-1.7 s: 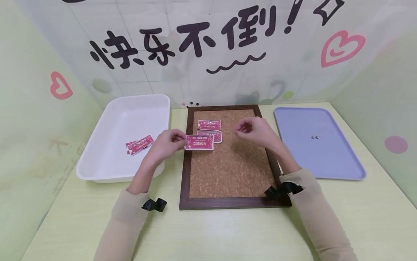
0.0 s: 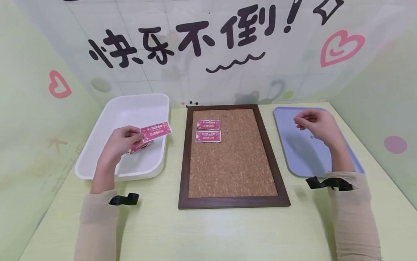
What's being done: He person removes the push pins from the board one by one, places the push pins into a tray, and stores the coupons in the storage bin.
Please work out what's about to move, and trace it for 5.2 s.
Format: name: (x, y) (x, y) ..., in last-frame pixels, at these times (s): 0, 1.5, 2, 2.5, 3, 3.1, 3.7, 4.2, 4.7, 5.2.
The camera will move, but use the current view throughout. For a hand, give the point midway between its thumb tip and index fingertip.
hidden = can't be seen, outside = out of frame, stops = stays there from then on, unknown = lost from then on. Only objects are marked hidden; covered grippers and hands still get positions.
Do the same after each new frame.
pink coupon: (156, 131) (139, 141) stops
silver push pin: (295, 120) (319, 137) stops
left hand: (142, 134) (126, 144) (125, 144) (123, 142) (125, 134) (128, 133) (144, 131) (158, 131) (174, 132) (188, 132)
right hand: (298, 119) (325, 137) (325, 138) (326, 136) (323, 127) (322, 125) (305, 118) (292, 119) (267, 122) (244, 127)

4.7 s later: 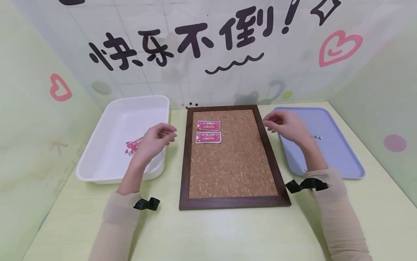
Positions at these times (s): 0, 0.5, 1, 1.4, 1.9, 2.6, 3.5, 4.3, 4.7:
left hand: (174, 133) (188, 133) (193, 132) (197, 133) (196, 134) (197, 136) stops
right hand: (266, 122) (243, 128) (224, 132) (214, 134) stops

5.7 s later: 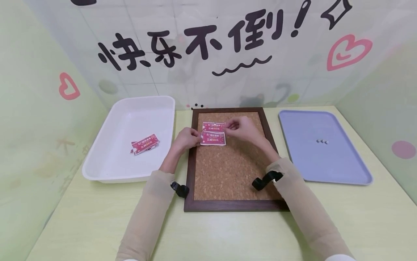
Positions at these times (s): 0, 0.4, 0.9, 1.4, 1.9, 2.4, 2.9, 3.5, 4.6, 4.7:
pink coupon: (213, 138) (212, 135) (208, 133) (200, 133) (185, 131) (168, 131) (152, 135) (148, 140) (147, 143) (148, 144)
silver push pin: (223, 129) (233, 129) (257, 127) (279, 128) (299, 130) (320, 132) (336, 139) (331, 143) stops
left hand: (202, 140) (200, 137) (195, 136) (184, 136) (170, 134) (153, 136) (139, 139) (134, 145) stops
right hand: (226, 130) (236, 129) (259, 128) (282, 129) (302, 130) (324, 131) (339, 139) (337, 143) stops

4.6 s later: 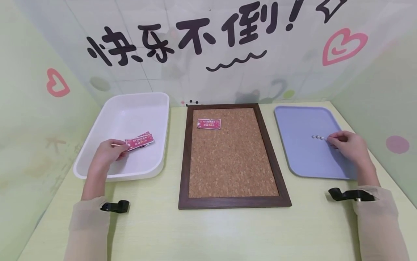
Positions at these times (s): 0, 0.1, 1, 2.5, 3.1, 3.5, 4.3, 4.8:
left hand: (126, 145) (125, 145) (131, 135) (174, 127) (187, 122) (195, 122) stops
right hand: (333, 138) (333, 138) (328, 131) (276, 123) (249, 125) (235, 124) (215, 123) (214, 122)

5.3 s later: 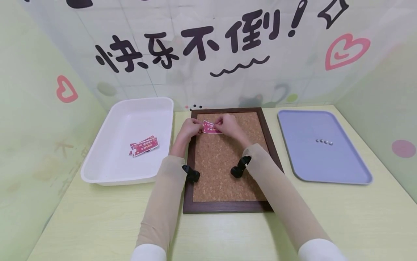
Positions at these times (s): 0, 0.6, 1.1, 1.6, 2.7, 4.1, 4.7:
pink coupon: (211, 128) (211, 128) (209, 128) (210, 128) (211, 127) (212, 123) (201, 122)
silver push pin: (214, 125) (214, 126) (213, 126) (214, 126) (214, 125) (226, 118) (243, 122)
left hand: (203, 126) (204, 126) (203, 127) (203, 127) (202, 127) (200, 124) (188, 123)
right hand: (216, 125) (215, 126) (215, 127) (214, 126) (215, 125) (228, 119) (246, 121)

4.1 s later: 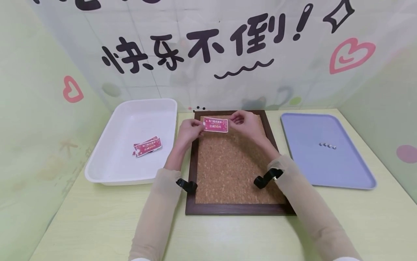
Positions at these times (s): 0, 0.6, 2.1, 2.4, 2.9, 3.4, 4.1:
pink coupon: (216, 125) (205, 124) (154, 137) (151, 140) (148, 143) stops
silver push pin: (230, 120) (247, 124) (325, 139) (328, 144) (330, 147) (330, 149) (332, 150)
left hand: (204, 125) (192, 124) (142, 140) (137, 143) (134, 147) stops
right hand: (231, 121) (249, 124) (328, 139) (333, 144) (334, 149) (335, 151) (338, 150)

